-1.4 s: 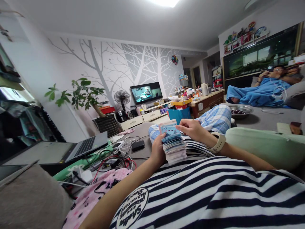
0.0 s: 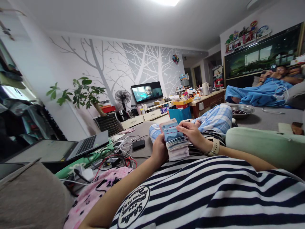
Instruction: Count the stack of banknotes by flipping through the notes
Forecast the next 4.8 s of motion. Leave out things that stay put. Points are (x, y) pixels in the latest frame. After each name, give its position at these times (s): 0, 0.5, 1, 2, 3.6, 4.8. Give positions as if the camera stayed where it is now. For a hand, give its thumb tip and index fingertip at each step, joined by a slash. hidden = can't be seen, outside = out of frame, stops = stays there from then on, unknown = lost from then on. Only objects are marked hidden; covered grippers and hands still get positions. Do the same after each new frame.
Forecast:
left hand: (171, 140)/(171, 137) (166, 134)/(168, 136) (167, 132)/(168, 133) (166, 132)/(168, 132) (168, 135)/(169, 135) (170, 138)/(171, 136)

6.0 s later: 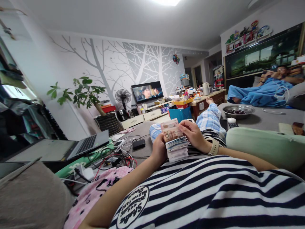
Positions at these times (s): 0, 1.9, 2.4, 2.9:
left hand: (171, 136)/(172, 135) (167, 131)/(171, 132) (170, 138)/(171, 136) (169, 139)/(170, 136)

